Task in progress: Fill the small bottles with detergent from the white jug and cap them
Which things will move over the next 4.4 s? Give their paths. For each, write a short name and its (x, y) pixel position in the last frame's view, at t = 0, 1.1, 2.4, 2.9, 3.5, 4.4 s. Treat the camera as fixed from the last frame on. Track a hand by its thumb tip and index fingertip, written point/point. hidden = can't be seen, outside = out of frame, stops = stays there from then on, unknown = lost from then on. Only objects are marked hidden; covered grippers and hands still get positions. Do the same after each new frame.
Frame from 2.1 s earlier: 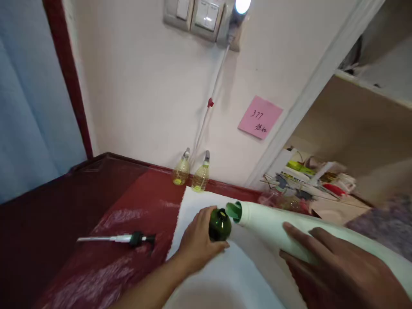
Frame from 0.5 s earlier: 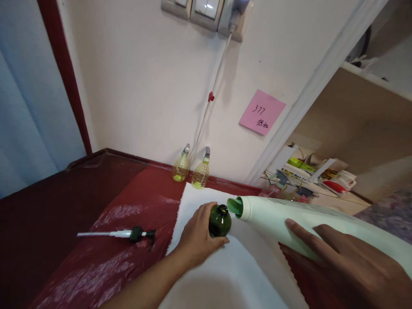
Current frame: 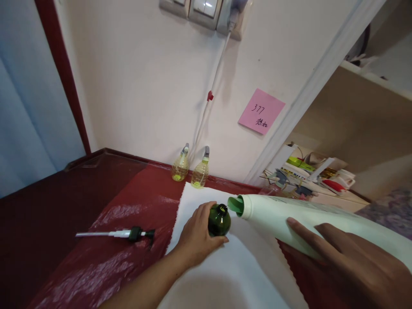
white detergent jug: (310, 230) (313, 231) (317, 231) stops
right hand: (313, 250)/(294, 223) (314, 251)/(295, 225) (317, 254)/(298, 225) (318, 254)/(299, 226) (321, 256)/(298, 226) (319, 250)/(297, 224)

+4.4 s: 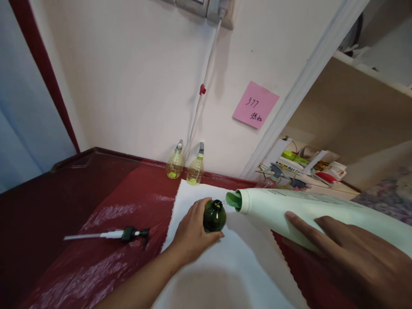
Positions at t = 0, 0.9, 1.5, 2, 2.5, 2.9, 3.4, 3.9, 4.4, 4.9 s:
white detergent jug: (312, 221) (313, 221) (313, 221) (310, 222) (288, 205) (276, 195) (251, 193) (255, 193) stops
left hand: (218, 234)/(211, 200) (218, 234)/(212, 200) (218, 234)/(211, 201) (218, 234)/(211, 200) (217, 233)/(211, 200) (214, 228)/(207, 198) (215, 225)/(205, 196) (214, 220)/(205, 193) (208, 221)/(196, 193) (126, 242)/(137, 227)

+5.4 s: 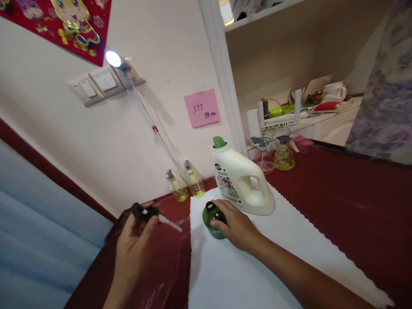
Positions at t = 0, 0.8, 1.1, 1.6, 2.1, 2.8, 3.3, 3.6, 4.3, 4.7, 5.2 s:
black pump cap with white tube: (149, 214) (199, 196) (207, 199) stops
left hand: (157, 214)/(152, 204) (205, 198)/(199, 189) (212, 201)/(206, 192) (213, 203)/(207, 196) (210, 204)/(209, 198) (212, 205)/(205, 197) (212, 207)/(208, 200) (214, 203)/(206, 197) (212, 201)/(206, 200) (210, 203)/(208, 197) (212, 203)/(211, 201)

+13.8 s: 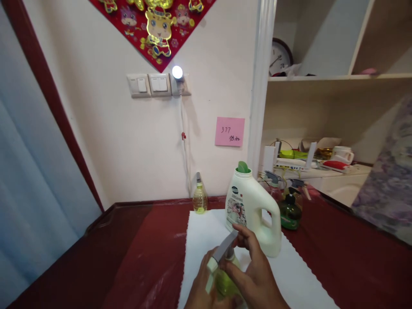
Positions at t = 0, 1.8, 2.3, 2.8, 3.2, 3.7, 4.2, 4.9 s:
white detergent jug: (250, 212) (250, 212) (250, 212) (250, 209) (251, 214) (271, 242) (275, 245) (275, 240)
yellow translucent spray bottle: (227, 280) (227, 272) (219, 259) (208, 251) stops
gray trigger spray head: (223, 251) hidden outside stops
left hand: (239, 290)/(231, 247) (233, 294)/(222, 248) (225, 270)/(210, 237) (213, 257)/(199, 233) (213, 260)/(200, 234) (214, 265)/(202, 234) (215, 266)/(204, 236) (215, 267)/(205, 235)

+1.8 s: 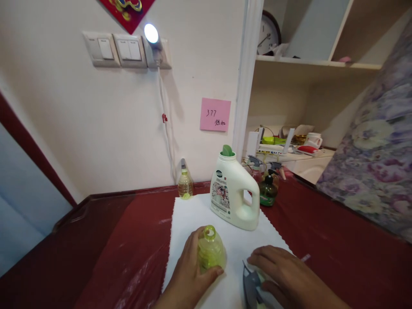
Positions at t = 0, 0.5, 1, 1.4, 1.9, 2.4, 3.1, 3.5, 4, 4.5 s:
white detergent jug: (233, 193) (233, 193) (233, 192) (234, 196) (250, 220) (253, 222) (254, 217) (255, 214) (254, 211) (253, 211)
yellow translucent spray bottle: (210, 251) (202, 240) (192, 234) stops
left hand: (215, 268)/(206, 230) (208, 249)/(194, 221) (197, 239)/(183, 219) (196, 242)/(184, 219) (198, 246)/(186, 220) (199, 247)/(189, 221) stops

